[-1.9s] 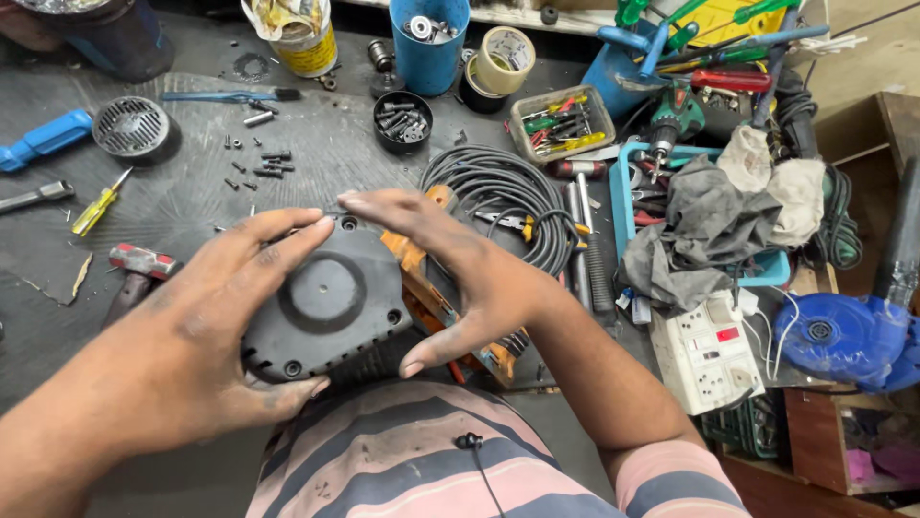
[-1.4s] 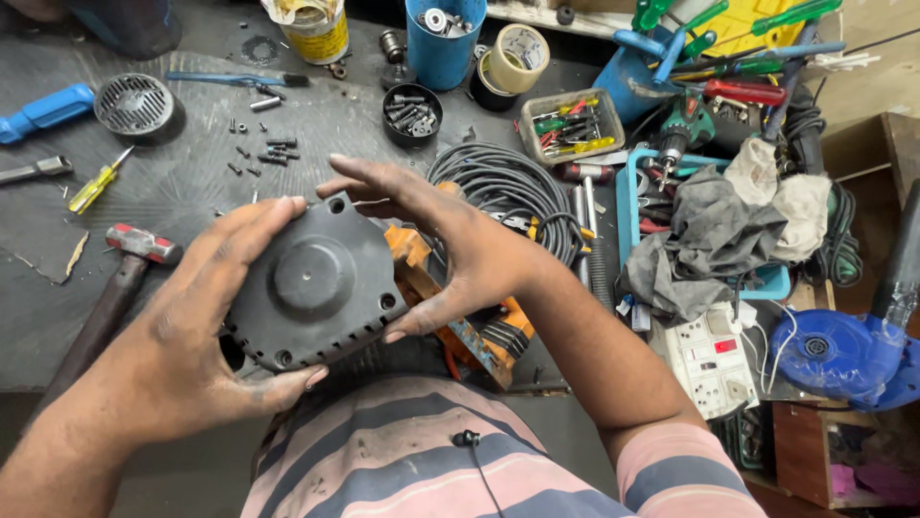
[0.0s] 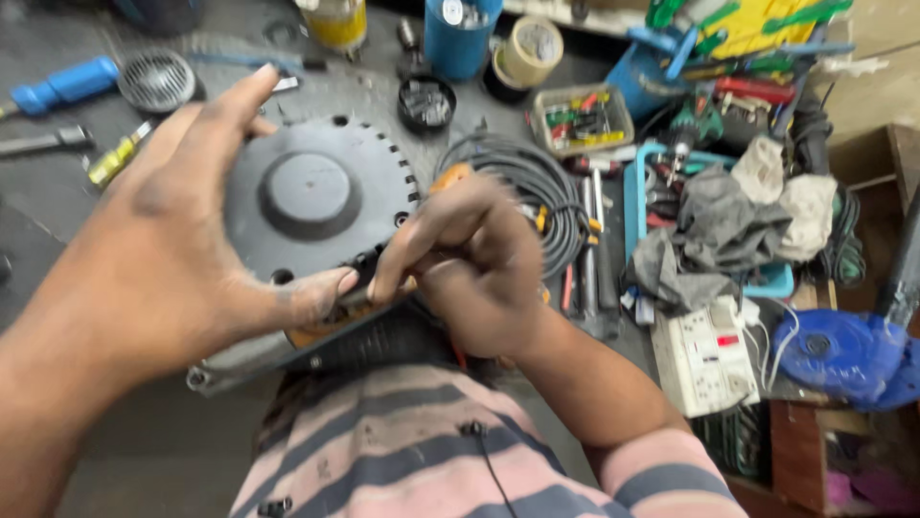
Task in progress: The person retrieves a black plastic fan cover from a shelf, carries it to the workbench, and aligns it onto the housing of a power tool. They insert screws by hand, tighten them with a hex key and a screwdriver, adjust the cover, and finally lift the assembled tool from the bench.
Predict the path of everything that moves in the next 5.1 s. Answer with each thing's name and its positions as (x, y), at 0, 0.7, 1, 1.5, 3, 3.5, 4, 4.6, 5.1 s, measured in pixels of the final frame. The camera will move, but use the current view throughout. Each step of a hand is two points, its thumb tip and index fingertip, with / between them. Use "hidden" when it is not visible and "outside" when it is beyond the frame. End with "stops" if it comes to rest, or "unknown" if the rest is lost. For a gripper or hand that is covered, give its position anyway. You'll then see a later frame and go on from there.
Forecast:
black plastic fan cover: (316, 201) (331, 243) (340, 245) (340, 261) (310, 207) (306, 198) (340, 234) (342, 232) (340, 260)
left hand: (351, 286)/(261, 41) (330, 325)/(276, 141) (344, 330)/(282, 147) (312, 347)/(297, 158) (324, 289)/(258, 133) (304, 251)/(246, 154) (351, 314)/(279, 173) (354, 323)/(285, 160) (333, 369)/(237, 167)
right hand: (439, 267)/(441, 238) (400, 307)/(349, 167) (408, 316)/(359, 149) (403, 324)/(364, 154) (373, 258)/(347, 127) (356, 246)/(329, 121) (397, 300)/(367, 152) (397, 302)/(366, 144) (419, 327)/(365, 170)

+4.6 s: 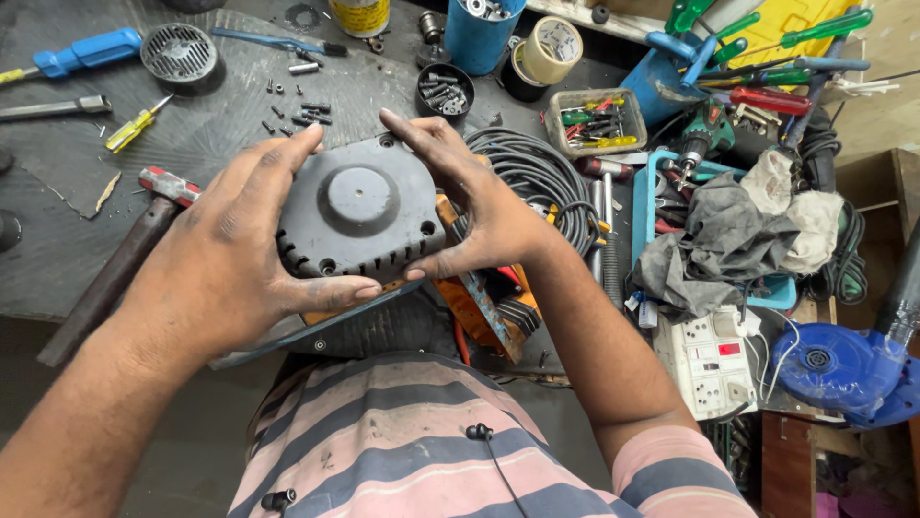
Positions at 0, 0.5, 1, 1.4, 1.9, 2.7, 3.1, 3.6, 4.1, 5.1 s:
black plastic fan cover: (359, 209) (357, 236) (359, 246) (306, 226) (234, 214) (190, 166) (265, 214) (351, 241) (359, 236) (388, 156)
orange and grey power tool: (381, 292) (381, 292) (381, 292) (328, 281) (303, 263) (336, 295) (334, 292) (363, 283) stops
left hand: (368, 301)/(307, 132) (343, 348)/(258, 136) (338, 332)/(297, 189) (273, 316)/(235, 188) (203, 334)/(175, 222) (226, 364)/(164, 215) (231, 366)/(184, 215) (337, 320)/(282, 167) (360, 316)/(275, 143) (361, 188)/(331, 57)
right hand: (410, 283)/(387, 120) (433, 308)/(386, 145) (429, 298)/(374, 163) (357, 273)/(340, 119) (236, 216)/(233, 187) (129, 281)/(242, 69) (250, 259)/(318, 114) (404, 312)/(372, 144) (407, 306)/(373, 148) (538, 44)/(399, 120)

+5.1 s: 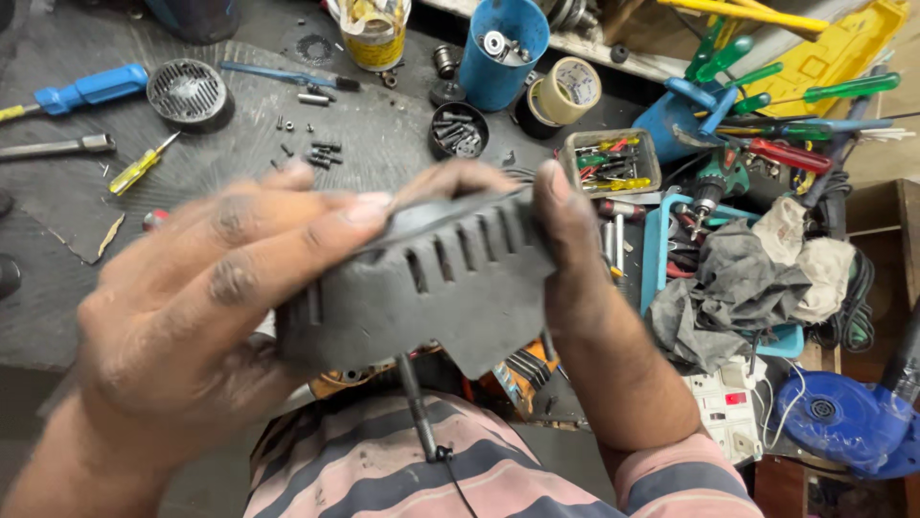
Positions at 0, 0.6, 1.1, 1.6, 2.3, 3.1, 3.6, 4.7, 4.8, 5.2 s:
black plastic fan cover: (420, 285) (358, 390) (352, 388) (375, 346) (366, 301) (367, 302) (369, 313) (367, 315) (372, 314) (375, 318)
left hand: (391, 318)/(368, 205) (296, 412)/(292, 326) (300, 406)/(283, 315) (321, 370)/(303, 281) (353, 410)/(275, 234) (355, 393)/(279, 243) (363, 398)/(276, 263) (301, 387)/(276, 273) (305, 389)/(282, 272) (329, 355)/(291, 277)
right hand: (584, 180)/(424, 218) (431, 379)/(407, 317) (460, 379)/(438, 302) (471, 353)/(457, 271) (458, 299)/(442, 295) (434, 294)/(423, 292) (434, 298)/(432, 307) (434, 299)/(425, 310) (436, 298)/(424, 308) (466, 322)/(445, 236)

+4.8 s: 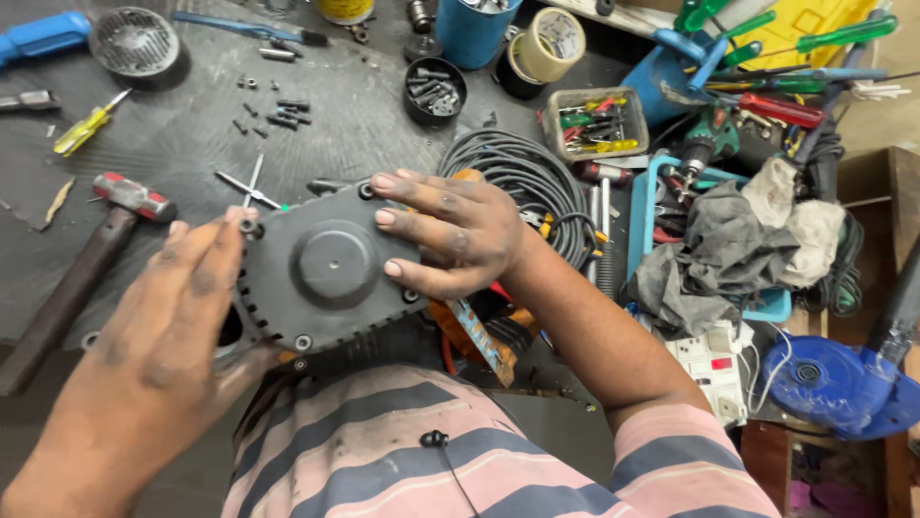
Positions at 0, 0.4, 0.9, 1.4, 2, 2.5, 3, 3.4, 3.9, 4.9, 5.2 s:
black plastic fan cover: (331, 269) (331, 271) (325, 270) (318, 266) (320, 270) (338, 280) (347, 283) (348, 292) (309, 275) (319, 262) (323, 257)
orange and grey power tool: (388, 309) (388, 309) (388, 309) (388, 309) (388, 309) (291, 280) (283, 289) (282, 297) (255, 270) (330, 284) (339, 295)
silver hex key: (254, 178) (254, 178) (254, 178) (254, 178) (254, 178) (254, 178) (254, 178) (257, 211) outside (268, 424) (278, 395)
left hand: (264, 353)/(224, 220) (280, 311)/(233, 225) (279, 267)/(216, 199) (237, 254)/(263, 215) (249, 288)/(244, 245) (229, 372)/(274, 343) (169, 214)/(176, 191) (223, 271)/(206, 261) (2, 283)/(34, 262) (333, 406)/(318, 347) (297, 421)/(273, 357)
right hand: (402, 254)/(385, 260) (432, 276)/(405, 180) (404, 346)/(366, 188) (404, 313)/(407, 285) (387, 346)/(395, 291) (328, 390)/(329, 358) (317, 371)/(322, 361) (313, 380)/(336, 370) (295, 369)/(321, 276) (335, 377)/(299, 330) (313, 353)/(314, 337)

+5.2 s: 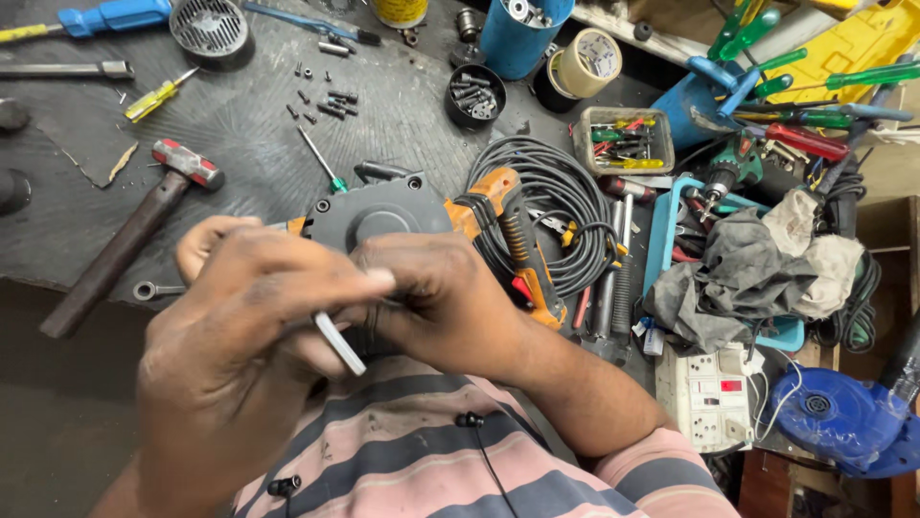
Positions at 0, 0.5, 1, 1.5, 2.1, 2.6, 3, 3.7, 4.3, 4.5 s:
black plastic fan cover: (379, 223) (380, 227) (377, 223) (380, 221) (380, 229) (382, 226) (384, 232) (384, 242) stops
orange and grey power tool: (400, 252) (397, 255) (394, 250) (396, 247) (396, 250) (391, 253) (387, 260) stops
silver hex key: (333, 338) (364, 280) (296, 285) (332, 305) (302, 314) (303, 320) (309, 307) (323, 322) (303, 286) (296, 272)
left hand: (353, 360)/(336, 301) (361, 313)/(366, 266) (350, 285)/(336, 273) (348, 300)/(356, 273) (390, 309)/(349, 273) (400, 313)/(360, 268) (344, 318)/(291, 260) (336, 364)/(387, 297) (261, 292)/(330, 295) (302, 200)/(376, 285)
right hand: (359, 311)/(364, 296) (354, 318)/(348, 290) (356, 322)/(353, 297) (357, 316)/(346, 293) (345, 314)/(375, 282) (360, 319)/(373, 299) (344, 314)/(374, 306) (397, 320)/(407, 176) (400, 320)/(401, 185) (396, 324)/(403, 188)

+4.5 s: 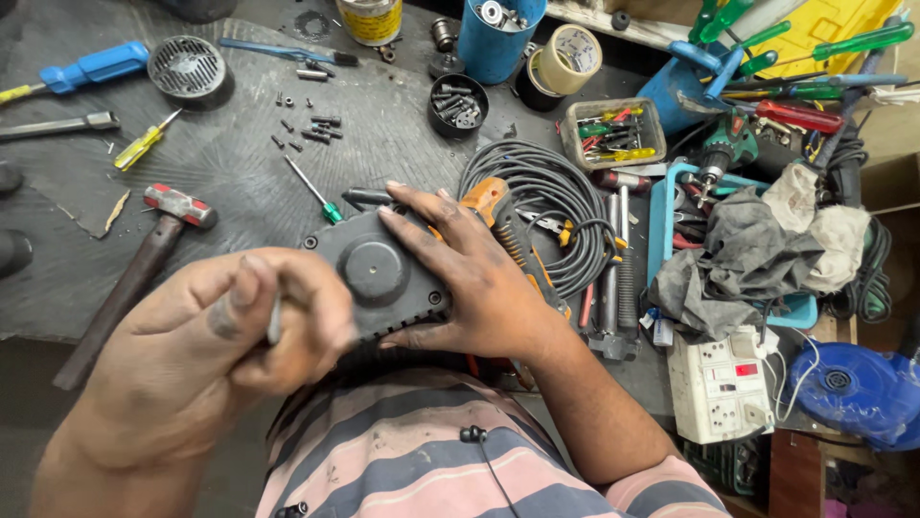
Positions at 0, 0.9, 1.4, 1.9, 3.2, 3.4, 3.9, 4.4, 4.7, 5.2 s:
black plastic fan cover: (371, 270) (373, 275) (369, 275) (368, 278) (388, 308) (374, 290) (374, 279) (385, 284) (391, 279) (396, 279)
silver hex key: (273, 319) hidden hidden (234, 351) (361, 161) (380, 144) (396, 128) (413, 157) (386, 180) (373, 135)
left hand: (268, 251)/(358, 322) (334, 358)/(359, 304) (376, 360)/(332, 386) (281, 283)/(278, 300) (418, 145)/(450, 81) (404, 77)/(448, 141) (448, 143)/(488, 97) (426, 186)/(392, 150) (395, 176)/(414, 130) (423, 189)/(405, 127)
right hand: (393, 348)/(384, 212) (412, 336)/(399, 206) (384, 350)/(414, 206) (389, 353)/(413, 223) (401, 229)/(410, 196) (393, 211)/(407, 196) (399, 214)/(401, 184) (387, 217)/(398, 196) (421, 220)/(400, 194) (404, 214)/(405, 189)

